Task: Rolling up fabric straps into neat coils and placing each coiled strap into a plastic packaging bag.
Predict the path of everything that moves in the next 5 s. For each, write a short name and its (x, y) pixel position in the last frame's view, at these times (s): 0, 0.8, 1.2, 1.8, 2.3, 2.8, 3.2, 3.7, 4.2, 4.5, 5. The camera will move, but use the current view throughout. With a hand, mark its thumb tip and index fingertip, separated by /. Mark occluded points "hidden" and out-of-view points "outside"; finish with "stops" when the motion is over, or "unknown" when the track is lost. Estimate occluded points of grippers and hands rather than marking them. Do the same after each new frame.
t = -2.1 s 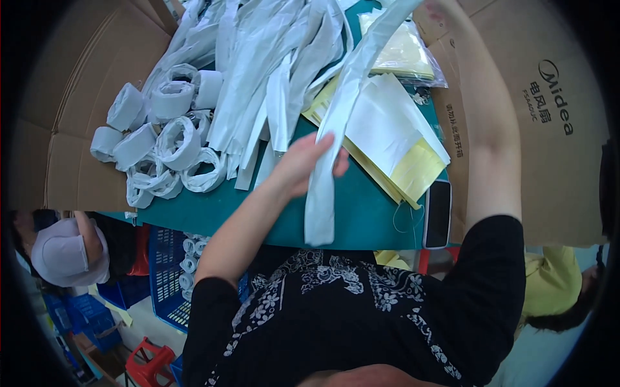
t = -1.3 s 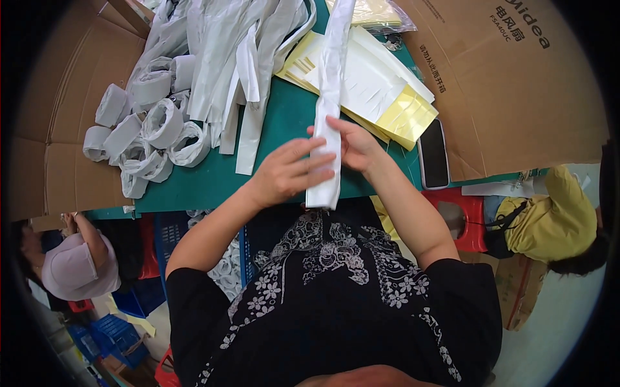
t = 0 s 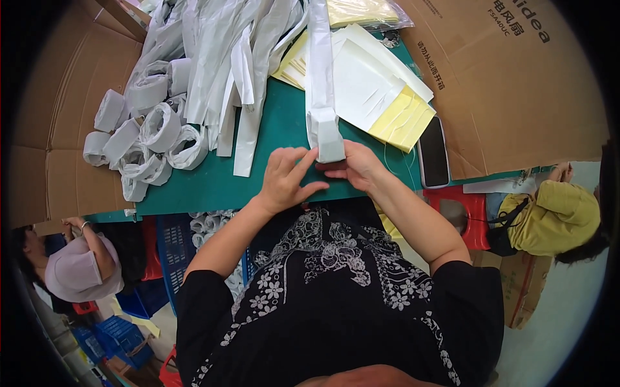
white wrapped fabric strap: (324, 106) (328, 124) (322, 134) (329, 138) (313, 173) (311, 132) (317, 128) (337, 121) (430, 89) (421, 91) (401, 83)
white adhesive paper strip: hidden hidden hidden hidden hidden hidden hidden hidden (386, 79) (372, 69) (242, 50)
left hand: (319, 179)/(311, 151) (319, 174)/(321, 176) (303, 140)/(319, 149) (329, 198)/(331, 180) (314, 147)/(325, 145) (313, 130)/(315, 117) (300, 114)/(316, 107) (309, 105)/(334, 103) (392, 87)/(388, 82) (374, 64)/(376, 65) (217, 25)/(229, 22)
right hand: (329, 142)/(321, 146) (341, 155)/(318, 135) (320, 153)/(309, 146) (326, 145)/(317, 118) (334, 152)/(335, 153) (324, 157)/(328, 133) (327, 165)/(327, 142) (339, 160)/(348, 146) (440, 104)/(432, 92) (428, 104)/(421, 93) (407, 98)/(403, 87)

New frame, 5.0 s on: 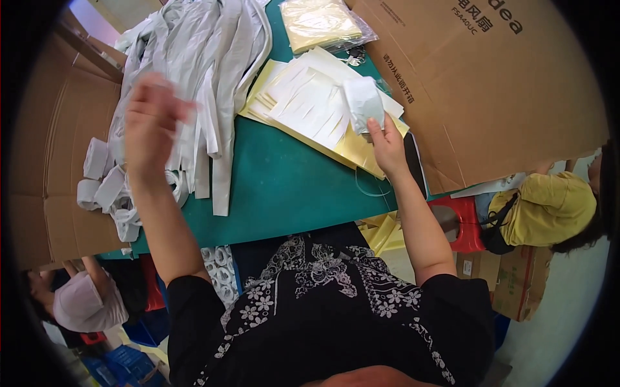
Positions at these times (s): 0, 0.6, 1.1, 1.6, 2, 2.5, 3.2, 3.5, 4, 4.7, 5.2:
white wrapped fabric strap: (364, 104) (300, 134) (300, 126) (292, 120) (260, 145) (267, 149) (273, 183) (283, 198) (269, 183) (143, 123) (110, 138)
white wrapped fabric strap: (222, 169) (222, 169) (222, 169) (222, 169) (222, 169) (222, 169) (222, 169) (222, 169) (222, 169) (222, 169) (230, 158)
white adhesive paper strip: (189, 114) (293, 169) (284, 155) (289, 157) (284, 170) (261, 149) (273, 202) (274, 210) (268, 182) hidden hidden
left hand: (162, 94)/(172, 88) (304, 165)/(286, 156) (268, 157)/(256, 157) (286, 159)/(295, 156) (272, 191)/(277, 157) (268, 167)/(260, 151) (267, 196)/(281, 188) (271, 206)/(277, 187) (262, 212)/(261, 190) (133, 129)/(127, 126) (99, 109)/(99, 107)
right hand: (371, 120)/(368, 108) (309, 165)/(314, 150) (308, 143)/(312, 135) (291, 155)/(294, 134) (273, 186)/(271, 148) (278, 178)/(272, 155) (285, 194)/(274, 173) (285, 194)/(274, 179) (270, 169)/(270, 176) (256, 153)/(245, 162) (235, 137)/(243, 138)

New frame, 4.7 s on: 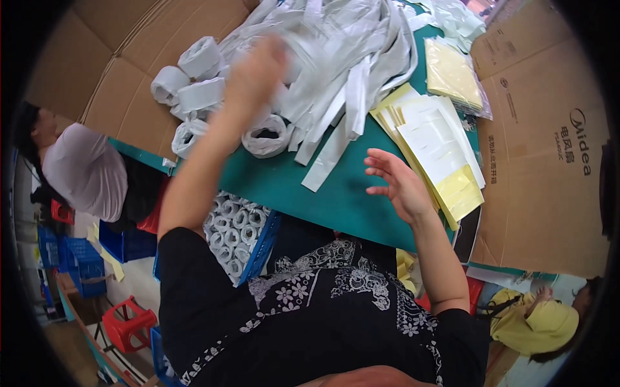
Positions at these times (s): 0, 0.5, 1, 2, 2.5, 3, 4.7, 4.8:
white wrapped fabric strap: (295, 60) (230, 49) stops
white wrapped fabric strap: (334, 147) (333, 143) (388, 119) (370, 139) (371, 134) (372, 137) (388, 141) (389, 141)
left hand: (285, 59)/(279, 51) (237, 15)/(235, 13) (374, 199)/(375, 200) (328, 235)/(327, 225) (339, 231)/(322, 233) (331, 231)/(325, 226) (360, 212)/(364, 206) (361, 206)/(365, 203)
right hand: (389, 158)/(369, 158) (350, 128)/(352, 132) (379, 127)/(371, 127) (374, 122)/(372, 114) (373, 123)/(370, 116) (378, 118)/(371, 115) (371, 171)/(366, 169) (374, 170)/(368, 168)

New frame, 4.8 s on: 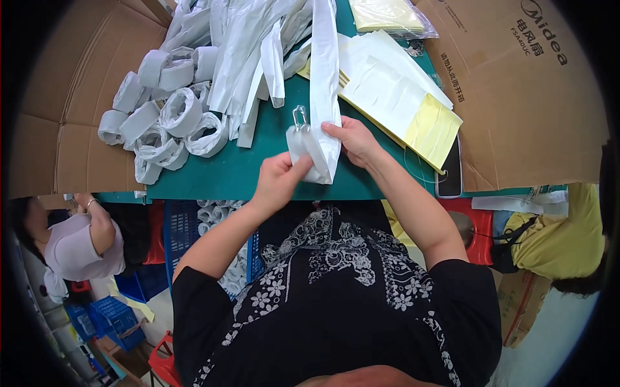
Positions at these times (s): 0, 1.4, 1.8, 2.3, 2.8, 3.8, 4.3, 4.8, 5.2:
white wrapped fabric strap: (325, 92) (318, 115) (337, 108) (323, 122) (328, 130) (341, 153) (345, 117) (459, 95) (444, 94)
left hand: (311, 166)/(316, 162) (311, 149)/(322, 155) (321, 173)/(321, 144) (323, 153)/(330, 159) (321, 177)/(322, 162) (330, 131)/(339, 134) (345, 124)/(346, 109) (395, 92)/(394, 93) (411, 93)/(407, 91)
right hand: (321, 127)/(316, 126) (322, 164)/(323, 158) (333, 148)/(326, 144) (334, 158)/(319, 139) (337, 141)/(319, 141) (344, 127)/(336, 118) (344, 157)/(363, 129) (467, 115)/(458, 103) (454, 106)/(445, 98)

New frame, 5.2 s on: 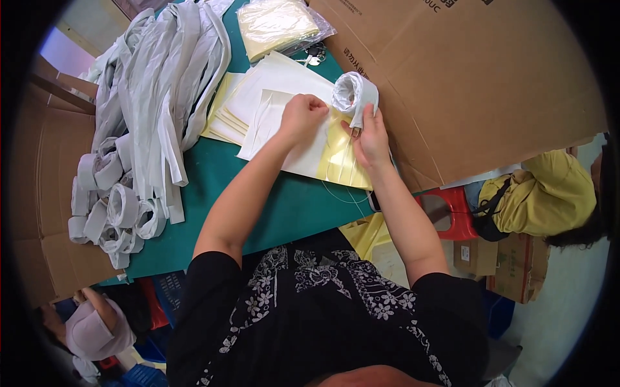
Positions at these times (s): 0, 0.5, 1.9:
white wrapped fabric strap: (356, 96) (344, 100) (245, 185)
white adhesive paper strip: (320, 110) (195, 158) (242, 207)
left hand: (320, 108)/(317, 107) (132, 137)/(138, 128) (249, 186)/(234, 173)
right hand: (369, 106)/(359, 99) (347, 109)/(341, 104) (254, 209)/(250, 184)

